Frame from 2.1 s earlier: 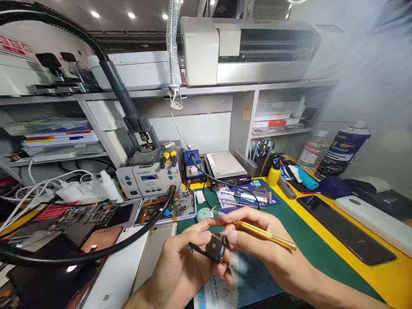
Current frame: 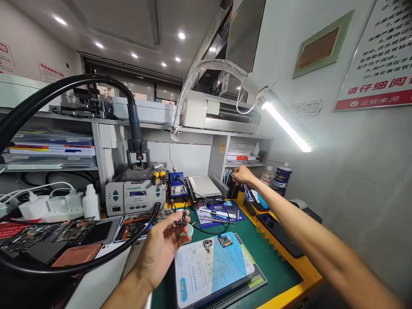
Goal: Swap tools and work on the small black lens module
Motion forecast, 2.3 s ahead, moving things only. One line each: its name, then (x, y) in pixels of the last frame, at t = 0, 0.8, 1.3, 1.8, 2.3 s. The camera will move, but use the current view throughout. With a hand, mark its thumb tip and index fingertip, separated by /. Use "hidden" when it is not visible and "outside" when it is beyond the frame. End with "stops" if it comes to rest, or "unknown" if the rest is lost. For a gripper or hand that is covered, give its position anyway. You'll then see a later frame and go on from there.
right hand: (230, 175)/(231, 175) (235, 168)/(236, 168) unknown

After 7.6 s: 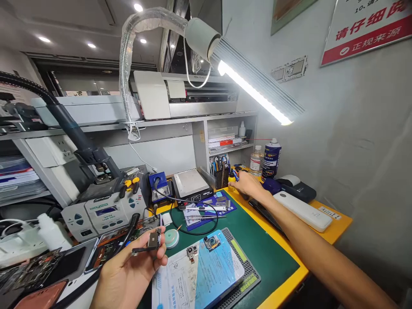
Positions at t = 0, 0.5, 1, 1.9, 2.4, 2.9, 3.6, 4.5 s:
silver metal scalpel: hidden hidden hidden (216, 199) (220, 195) (221, 189) (214, 194) (212, 196)
right hand: (230, 184)/(236, 183) (223, 178)/(222, 182) (220, 213)/(217, 212) (217, 196)/(219, 200) (221, 184)/(226, 189) (214, 199)/(221, 206) (204, 201)/(209, 209) (202, 203)/(207, 210)

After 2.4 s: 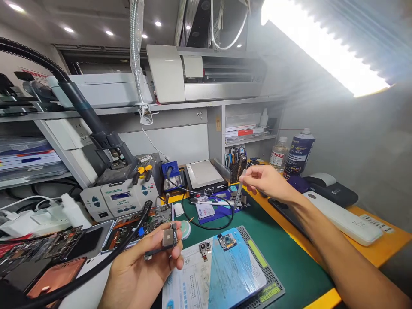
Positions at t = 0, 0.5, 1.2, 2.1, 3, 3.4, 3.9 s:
small black lens module: (169, 238) (169, 239) (168, 238) (169, 240) (182, 208) (189, 209) (190, 209)
silver metal scalpel: (239, 191) (240, 184) (231, 189) stops
left hand: (167, 235)/(176, 224) (166, 237)/(176, 225) (164, 237)/(175, 226) (164, 236)/(176, 226) (180, 203)/(180, 204) (192, 202)/(193, 199) (194, 199)/(195, 199)
right hand: (241, 179)/(246, 185) (231, 195)/(238, 203) (219, 195)/(225, 204) (218, 198)/(222, 205) (221, 195)/(227, 206) (220, 198)/(223, 208) (222, 197)/(227, 209)

